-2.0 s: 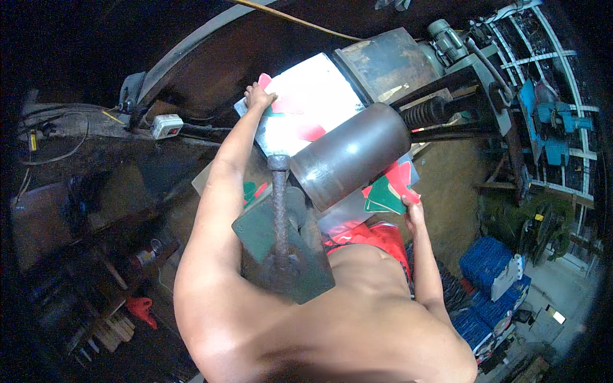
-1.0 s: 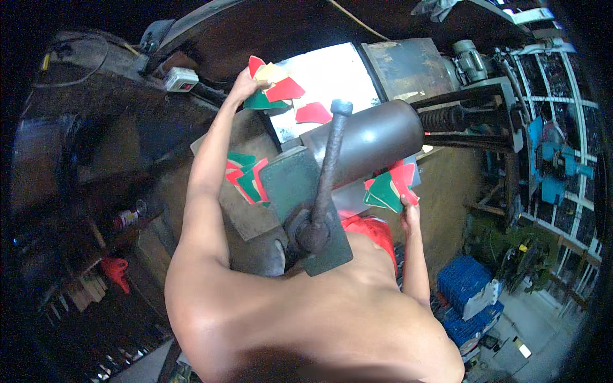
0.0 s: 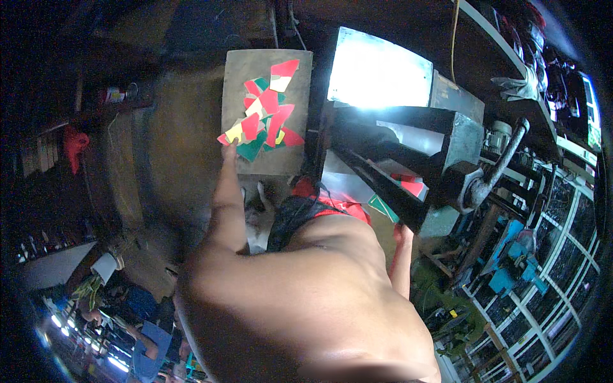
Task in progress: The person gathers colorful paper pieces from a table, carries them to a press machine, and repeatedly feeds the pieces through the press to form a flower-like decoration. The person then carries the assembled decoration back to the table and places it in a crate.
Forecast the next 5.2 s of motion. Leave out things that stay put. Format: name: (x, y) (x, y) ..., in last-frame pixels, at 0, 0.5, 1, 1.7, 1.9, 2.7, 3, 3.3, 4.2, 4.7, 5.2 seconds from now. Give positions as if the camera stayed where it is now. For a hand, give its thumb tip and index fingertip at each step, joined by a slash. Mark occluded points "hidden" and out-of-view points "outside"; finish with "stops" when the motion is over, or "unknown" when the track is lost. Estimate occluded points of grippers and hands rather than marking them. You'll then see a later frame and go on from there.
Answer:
bunch of colorful cut pieces: (257, 119) (271, 128) stops
red and green cut piece: (393, 203) (400, 204) (414, 221) (389, 217) (390, 209) (441, 126) stops
red and green cut piece: hidden hidden hidden (427, 231) (435, 232) (430, 242) (410, 243) (412, 234) (419, 218) (422, 209) hidden
red and green cut piece: hidden hidden hidden hidden hidden hidden (394, 185) (405, 187) (403, 187) (349, 186) (356, 162)
left hand: (238, 137)/(234, 135) (278, 176)/(275, 176) (413, 238)/(410, 229) (401, 242)/(398, 240) (402, 238)/(400, 236) (418, 248)/(415, 244) (392, 252)/(391, 250) (399, 245)/(396, 240) (415, 286)/(411, 278) (387, 255)/(384, 250) (419, 221)/(416, 221)
right hand: (406, 213)/(406, 207) (413, 218)/(410, 211) (436, 240)/(433, 227) (435, 233)/(435, 225) (442, 236)/(442, 229) (439, 241)/(435, 233) (441, 238)/(438, 231) (444, 241)/(442, 234) (431, 269)/(427, 262) (445, 232)/(446, 226) (449, 200)/(454, 200)

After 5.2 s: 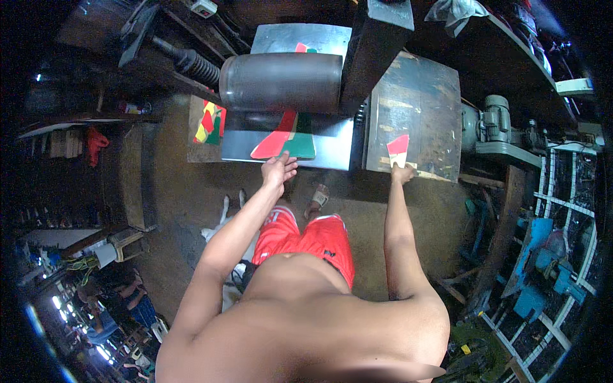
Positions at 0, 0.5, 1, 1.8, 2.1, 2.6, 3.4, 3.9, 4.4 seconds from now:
red and green cut piece: (285, 140) (301, 49) stops
red and yellow cut piece: (397, 150) (409, 156) (407, 159) (295, 177) (302, 180) (298, 138) (345, 120) stops
left hand: (286, 153)/(288, 158) (274, 210)/(277, 206) (275, 229)/(280, 227) (260, 193)/(267, 189) (260, 196)/(261, 190) (275, 168)/(277, 167) (155, 100)/(164, 100) (184, 24)/(181, 26) (192, 11)/(192, 16)
right hand: (393, 162)/(406, 165) (384, 160)/(398, 162) (380, 189)/(390, 183) (307, 200)/(308, 186) (320, 196)/(322, 180) (332, 193)/(334, 182) (235, 151)/(245, 146) (205, 148)/(220, 148) (213, 121)/(211, 126)

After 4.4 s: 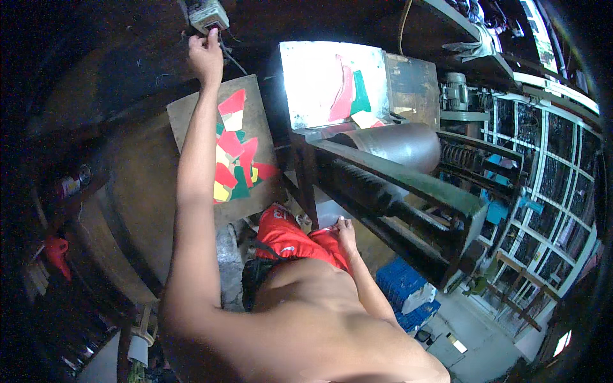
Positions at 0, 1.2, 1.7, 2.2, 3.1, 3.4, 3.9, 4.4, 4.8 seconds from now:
red and green cut piece: (350, 94) (350, 94) (350, 94) (350, 100) (327, 102) (315, 100) (222, 139) hidden hidden
red and yellow cut piece: (368, 121) (370, 109) (375, 110) (353, 96) (323, 100) (318, 117) (236, 161) (241, 173) (241, 173)
left hand: (215, 31)/(210, 40) (355, 96)/(362, 86) (368, 99)/(374, 96) (353, 86)/(373, 80) (322, 85)/(326, 75) (309, 96)/(308, 85) (209, 164)/(209, 153) (221, 179)/(207, 174) (228, 129)/(215, 115)
right hand: (340, 217)/(337, 222) (342, 219)/(335, 224) (343, 226)/(336, 230) (344, 226)/(338, 230) (345, 222)/(340, 226) (347, 220)/(341, 224) (342, 227)/(339, 229) (274, 243)/(274, 243) (250, 188)/(257, 182)

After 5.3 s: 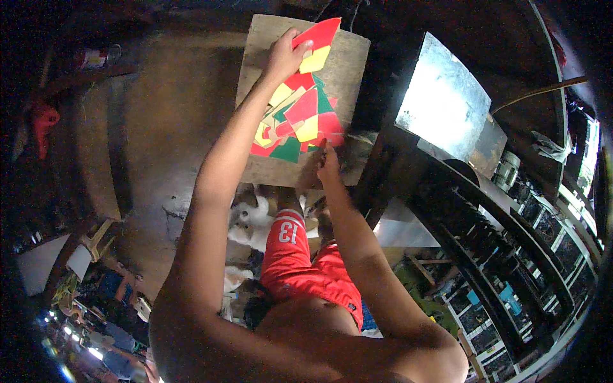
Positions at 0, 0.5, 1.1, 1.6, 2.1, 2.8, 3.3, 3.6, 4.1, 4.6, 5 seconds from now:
bunch of colorful cut pieces: (297, 117) (295, 125) (290, 115) (278, 124) (282, 119) (285, 128) (236, 142) (201, 172) (207, 288) outside outside
red and yellow cut piece: (315, 44) (323, 46) (301, 108) hidden hidden hidden hidden hidden hidden hidden hidden
left hand: (311, 42)/(301, 38) (313, 54)/(306, 49) (260, 119)/(251, 111) (263, 123)/(245, 120) (278, 120)/(261, 109) (276, 144)/(272, 129) (222, 154)/(222, 139) (178, 196)/(173, 176) (204, 310)/(190, 291) outside outside
right hand: (328, 139)/(322, 143) (283, 104)/(293, 89) (329, 132)/(336, 135) (289, 134)/(317, 127) (292, 140)/(307, 120) (294, 148)/(297, 132) (307, 163)/(316, 157) (288, 170)/(289, 165) (307, 341)/(266, 284) outside outside

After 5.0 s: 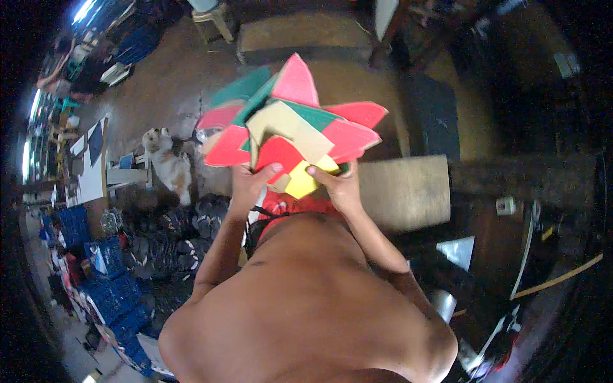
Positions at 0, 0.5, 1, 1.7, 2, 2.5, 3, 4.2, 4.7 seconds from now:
bunch of colorful cut pieces: (287, 129) (194, 15) (143, 9) outside outside outside outside outside outside
left hand: (278, 167)/(273, 151) (189, 34)/(184, 30) (141, 17)/(134, 18) outside outside outside outside outside outside
right hand: (310, 170)/(323, 145) (210, 22)/(220, 11) (153, 10)/(156, 5) outside outside outside outside outside outside

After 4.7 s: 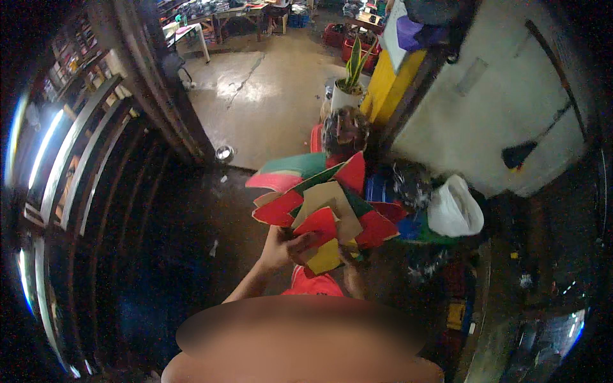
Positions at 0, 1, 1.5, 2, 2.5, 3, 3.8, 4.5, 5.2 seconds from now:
bunch of colorful cut pieces: (324, 209) (289, 40) (274, 15) (289, 9) (309, 3) outside outside (362, 28) (349, 26)
left hand: (312, 233)/(306, 210) (278, 61)/(277, 58) (261, 25)/(258, 22) (280, 14)/(279, 13) (303, 5)/(304, 5) (310, 2)/(308, 3) outside (357, 25)/(357, 30) (391, 14)/(393, 16)
right hand: (341, 253)/(356, 239) (296, 57)/(305, 54) (281, 23)/(285, 21) (293, 16)/(297, 18) (312, 9)/(313, 13) (317, 4)/(321, 5) (337, 2)/(339, 5) (354, 35)/(353, 40) (359, 29)/(362, 30)

